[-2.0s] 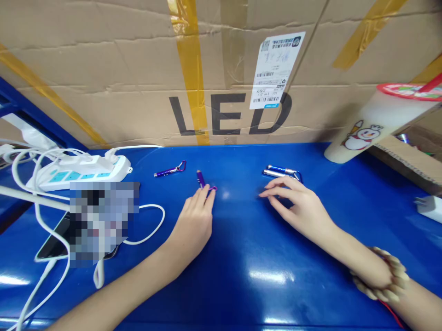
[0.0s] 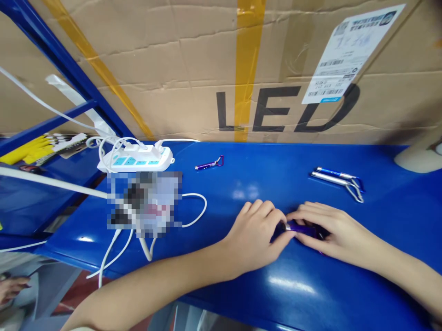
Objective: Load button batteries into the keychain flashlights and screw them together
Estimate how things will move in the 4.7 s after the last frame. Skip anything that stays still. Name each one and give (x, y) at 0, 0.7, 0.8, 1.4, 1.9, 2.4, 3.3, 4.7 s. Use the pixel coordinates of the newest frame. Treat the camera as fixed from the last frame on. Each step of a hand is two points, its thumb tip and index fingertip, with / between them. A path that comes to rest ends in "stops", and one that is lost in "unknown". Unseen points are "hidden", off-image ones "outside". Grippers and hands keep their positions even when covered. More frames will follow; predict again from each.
purple keychain flashlight: (303, 229) (294, 221) (296, 221) (294, 217) (297, 207) (292, 209) (288, 212) (295, 215)
left hand: (292, 232)/(282, 228) (288, 225)/(278, 233) (288, 224)/(278, 234) (285, 225)/(277, 223) (304, 260)/(292, 253) (323, 290)/(305, 286) (310, 271)/(297, 268) (267, 193)/(279, 193)
right hand: (293, 232)/(283, 223) (296, 227)/(283, 217) (296, 226)/(281, 216) (300, 221)/(285, 211) (301, 214)/(287, 203) (297, 218)/(285, 204) (293, 217)/(283, 210) (289, 219)/(298, 223)

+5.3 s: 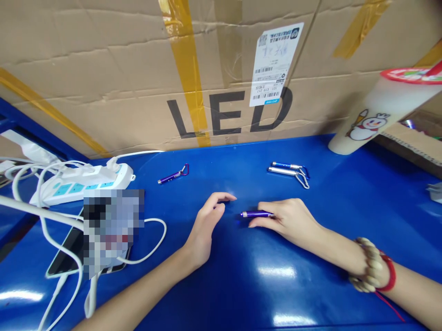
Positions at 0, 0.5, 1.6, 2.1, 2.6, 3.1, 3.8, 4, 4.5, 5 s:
purple keychain flashlight: (256, 214) (256, 215) (256, 216) (255, 217) (255, 218) (254, 218) (255, 218) (255, 217) (254, 221) (257, 223)
right hand: (250, 224)/(263, 222) (248, 226)/(261, 222) (250, 226)/(245, 216) (249, 225)/(243, 216) (250, 226)/(243, 217) (249, 226)/(244, 218) (249, 226)/(243, 218) (249, 223)/(244, 217) (249, 228)/(246, 223) (250, 233)/(244, 225)

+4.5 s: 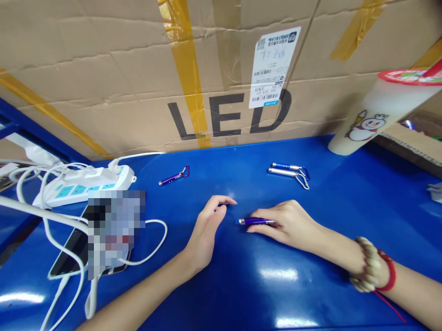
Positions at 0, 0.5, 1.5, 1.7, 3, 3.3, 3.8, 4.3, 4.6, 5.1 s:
purple keychain flashlight: (254, 222) (257, 224) (256, 220) (256, 209) (285, 175) stops
purple keychain flashlight body: (168, 180) (168, 180) (168, 180) (167, 180) (256, 227) (255, 226) (251, 228) (251, 223) (251, 224) (255, 214)
flashlight end cap with purple carabiner: (185, 172) (185, 172) (185, 172) (186, 169) hidden hidden hidden hidden (269, 224) hidden
left hand: (223, 203)/(237, 206) (224, 204)/(237, 205) (220, 199)/(226, 196) (197, 188)/(189, 172) (244, 235)/(255, 244) (251, 230)/(244, 218) (253, 236)/(248, 229) (246, 227)/(246, 221) (249, 228)/(248, 220) (231, 204)/(234, 198)
right hand: (249, 229)/(246, 224) (251, 234)/(244, 226) (251, 226)/(247, 221) (256, 210)/(247, 206) (254, 233)/(240, 225) (261, 228)/(252, 222) (254, 236)/(261, 231) (253, 228)/(240, 214) (255, 224)/(241, 218) (255, 218)/(248, 215)

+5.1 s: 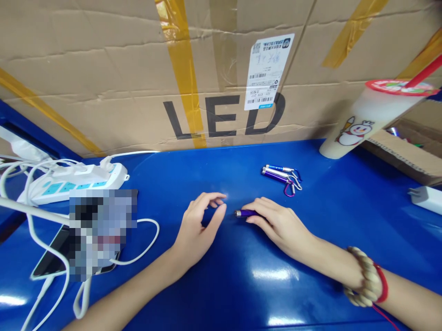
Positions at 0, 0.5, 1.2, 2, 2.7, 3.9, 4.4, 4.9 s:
purple keychain flashlight body: (244, 213) (245, 216) (246, 217) (245, 220) (245, 221) stops
left hand: (223, 204)/(226, 198) (218, 200)/(227, 199) (220, 202)/(229, 202) (217, 202)/(228, 202) stops
right hand: (246, 218)/(240, 215) (245, 222)/(237, 213) (247, 220)/(236, 204) (243, 225)/(237, 219) (244, 227)/(238, 220) (244, 229)/(238, 222) (241, 235)/(238, 227) (241, 233)/(235, 223)

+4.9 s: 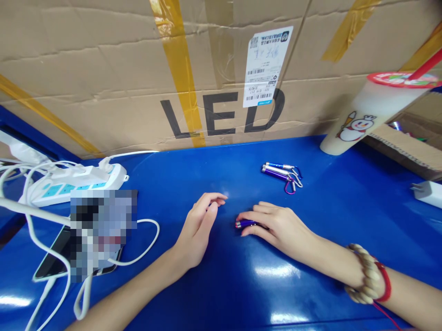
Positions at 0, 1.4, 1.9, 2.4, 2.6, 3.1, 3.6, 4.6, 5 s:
purple keychain flashlight body: (245, 223) (244, 223) (242, 212) (267, 177) (244, 163) stops
silver button battery: hidden hidden hidden hidden hidden hidden (264, 190) (255, 200) (261, 201)
left hand: (215, 200)/(228, 201) (216, 200)/(228, 200) (215, 200)/(227, 200) (216, 200)/(226, 201) (214, 198)/(225, 199) (216, 201)/(226, 202) (218, 199)/(225, 198) (221, 204)/(228, 202) (223, 205)/(229, 202)
right hand: (241, 232)/(235, 222) (242, 230)/(235, 222) (245, 218)/(235, 206) (274, 181)/(270, 172) (270, 179)/(278, 158) (273, 187)/(282, 163) (281, 200)/(273, 182) (258, 201)/(256, 200) (259, 198)/(256, 198)

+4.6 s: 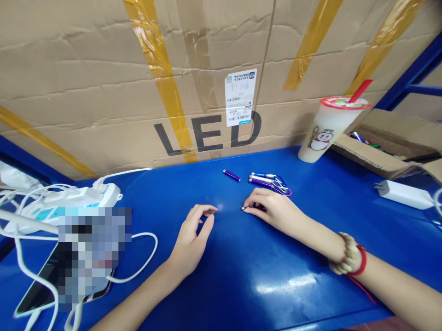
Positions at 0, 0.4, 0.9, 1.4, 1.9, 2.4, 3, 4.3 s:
flashlight end cap with purple carabiner: hidden hidden hidden hidden (262, 204) (267, 209) (231, 228) (221, 225)
left hand: (212, 214)/(218, 212) (213, 215)/(219, 212) (215, 218)/(220, 213) (214, 218)/(220, 214) (213, 217)/(219, 213) (213, 216)/(219, 213) (230, 234)/(230, 230) (222, 225)/(226, 227)
right hand: (246, 209)/(244, 209) (247, 207)/(244, 207) (240, 220)/(228, 209) (243, 209)/(238, 205) (249, 214)/(248, 203) (270, 212)/(268, 205) (235, 228)/(230, 233) (232, 228)/(221, 226)

